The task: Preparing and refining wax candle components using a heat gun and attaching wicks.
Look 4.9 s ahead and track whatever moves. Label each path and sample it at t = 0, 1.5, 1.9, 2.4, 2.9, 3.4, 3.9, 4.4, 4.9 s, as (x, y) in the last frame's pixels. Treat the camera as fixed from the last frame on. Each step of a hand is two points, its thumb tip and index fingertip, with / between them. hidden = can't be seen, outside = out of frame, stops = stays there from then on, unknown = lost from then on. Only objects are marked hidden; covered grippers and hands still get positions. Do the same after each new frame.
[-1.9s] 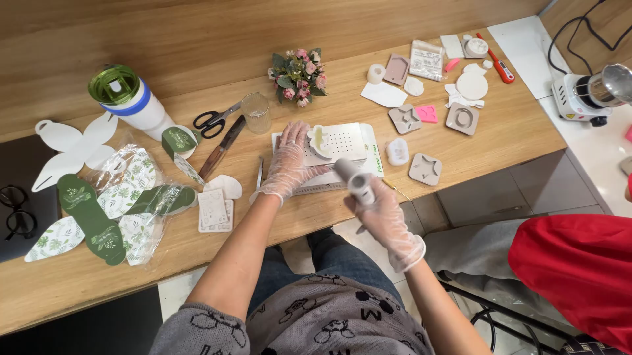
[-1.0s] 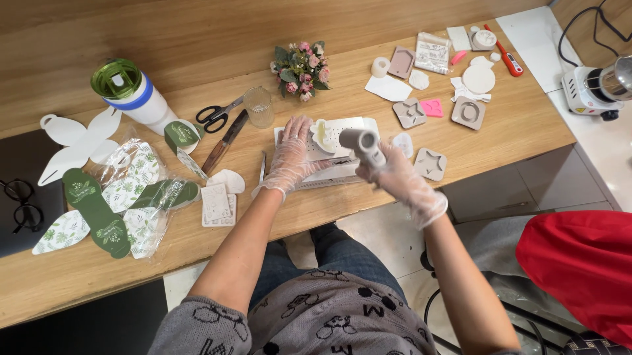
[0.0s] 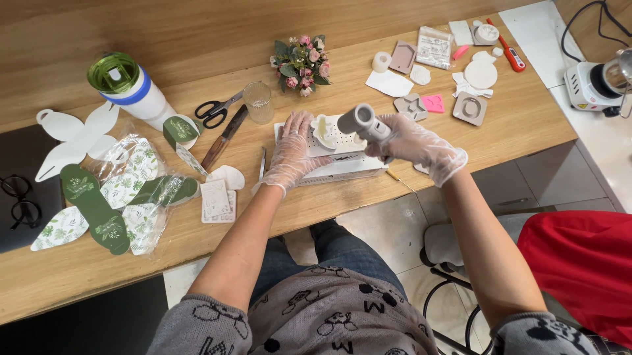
small gray handheld blower: (366, 126) (376, 166) (374, 166) (374, 156) stops
left hand: (331, 162)/(310, 115) (344, 158)/(310, 114) (340, 152)/(311, 113) (337, 154)/(306, 115) (330, 147)/(308, 118) (328, 144)/(310, 115) (322, 146)/(320, 112) (321, 140)/(319, 115) (323, 141)/(313, 119)
right hand: (370, 156)/(369, 142) (359, 186)/(363, 174) (358, 186)/(361, 173) (357, 175)/(360, 162) (355, 175)/(357, 161) stops

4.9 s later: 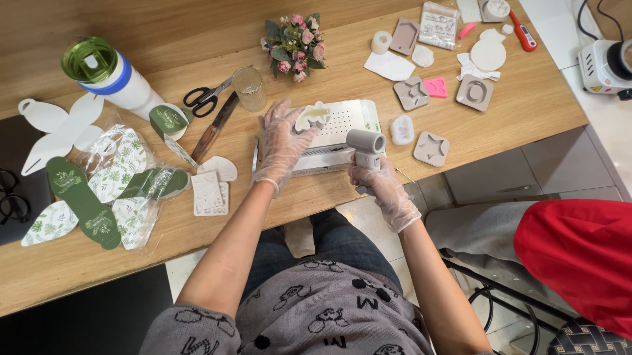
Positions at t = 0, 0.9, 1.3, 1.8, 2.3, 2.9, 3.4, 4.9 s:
small gray handheld blower: (365, 152) (348, 144) (346, 141) (370, 126) (301, 160) (393, 130) (313, 164) (387, 185)
left hand: (317, 132)/(306, 108) (316, 136)/(299, 103) (315, 135)/(298, 104) (315, 134)/(299, 103) (313, 137)/(297, 105) (271, 187)/(236, 160) (268, 244)/(246, 208) (257, 303)/(259, 299)
right hand: (347, 174)/(351, 159) (331, 161)/(337, 148) (331, 156)/(336, 148) (351, 147)/(358, 135) (291, 183)/(295, 168) (371, 149)/(378, 135) (301, 188)/(300, 166) (370, 211)/(375, 192)

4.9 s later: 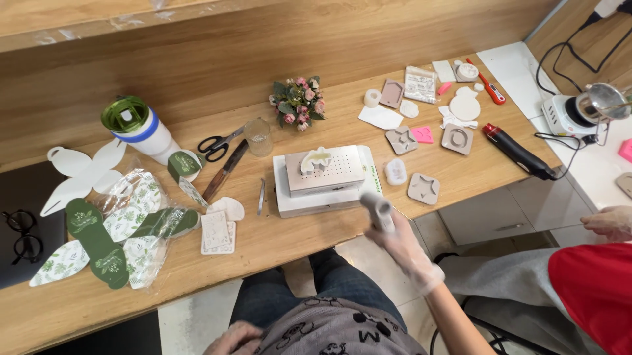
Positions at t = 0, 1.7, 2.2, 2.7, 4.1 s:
small gray handheld blower: (379, 212) (324, 188) (345, 177) (343, 179) (331, 186)
right hand: (366, 235)/(369, 219) (309, 206)/(319, 194) (326, 198)/(334, 188) stops

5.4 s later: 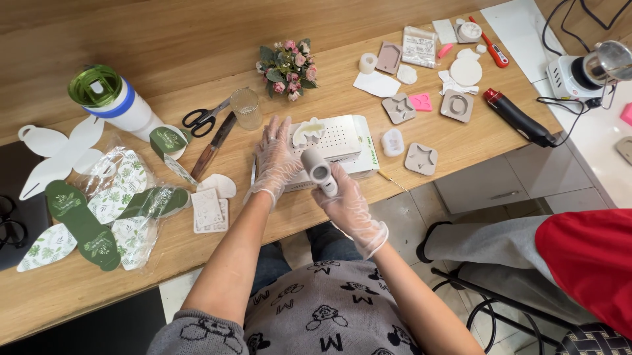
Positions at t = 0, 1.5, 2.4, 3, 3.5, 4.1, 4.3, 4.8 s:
small gray handheld blower: (319, 172) (369, 140) (351, 133) stops
right hand: (310, 189)/(317, 174) (351, 155)/(354, 145) (343, 133)/(339, 137) stops

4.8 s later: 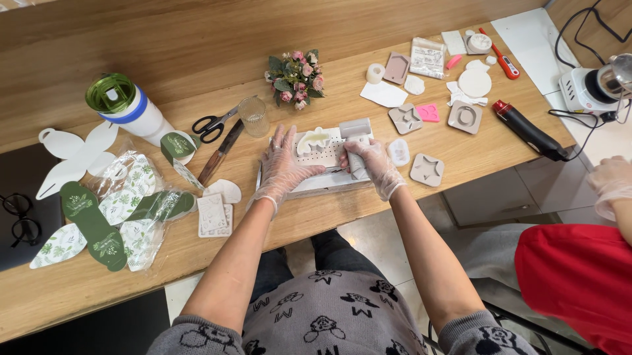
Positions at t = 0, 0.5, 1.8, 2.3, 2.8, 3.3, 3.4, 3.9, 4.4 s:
small gray handheld blower: (357, 143) (356, 144) (353, 160) (351, 162) (353, 158) (348, 159) (336, 168) (326, 173) (329, 174)
right hand: (345, 144)/(348, 147) (344, 143)/(347, 146) (335, 173)/(341, 157) (333, 174)/(340, 161) (338, 172)/(344, 161) (341, 169)/(344, 154) (344, 163)/(346, 157) (324, 187)/(326, 171) (326, 185)/(329, 170)

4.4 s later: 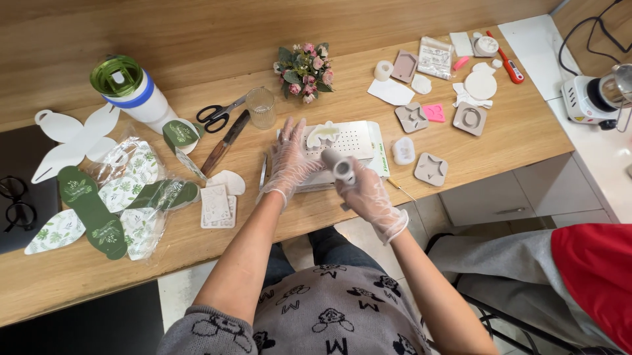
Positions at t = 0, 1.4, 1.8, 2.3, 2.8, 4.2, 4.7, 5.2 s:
small gray handheld blower: (340, 169) (367, 141) (364, 146) (367, 145) (366, 146) (360, 151) (368, 140) (376, 140)
left hand: (334, 159)/(304, 119) (334, 161)/(304, 118) (335, 162)/(303, 117) (279, 204)/(242, 173) (191, 243)/(166, 236) (207, 226)/(202, 232) stops
right hand: (337, 180)/(339, 165) (354, 162)/(356, 143) (352, 166)/(351, 155) (354, 164)/(356, 156) (352, 166)/(354, 154) (344, 173)/(346, 156) (350, 151)/(358, 149) (356, 153)/(363, 148)

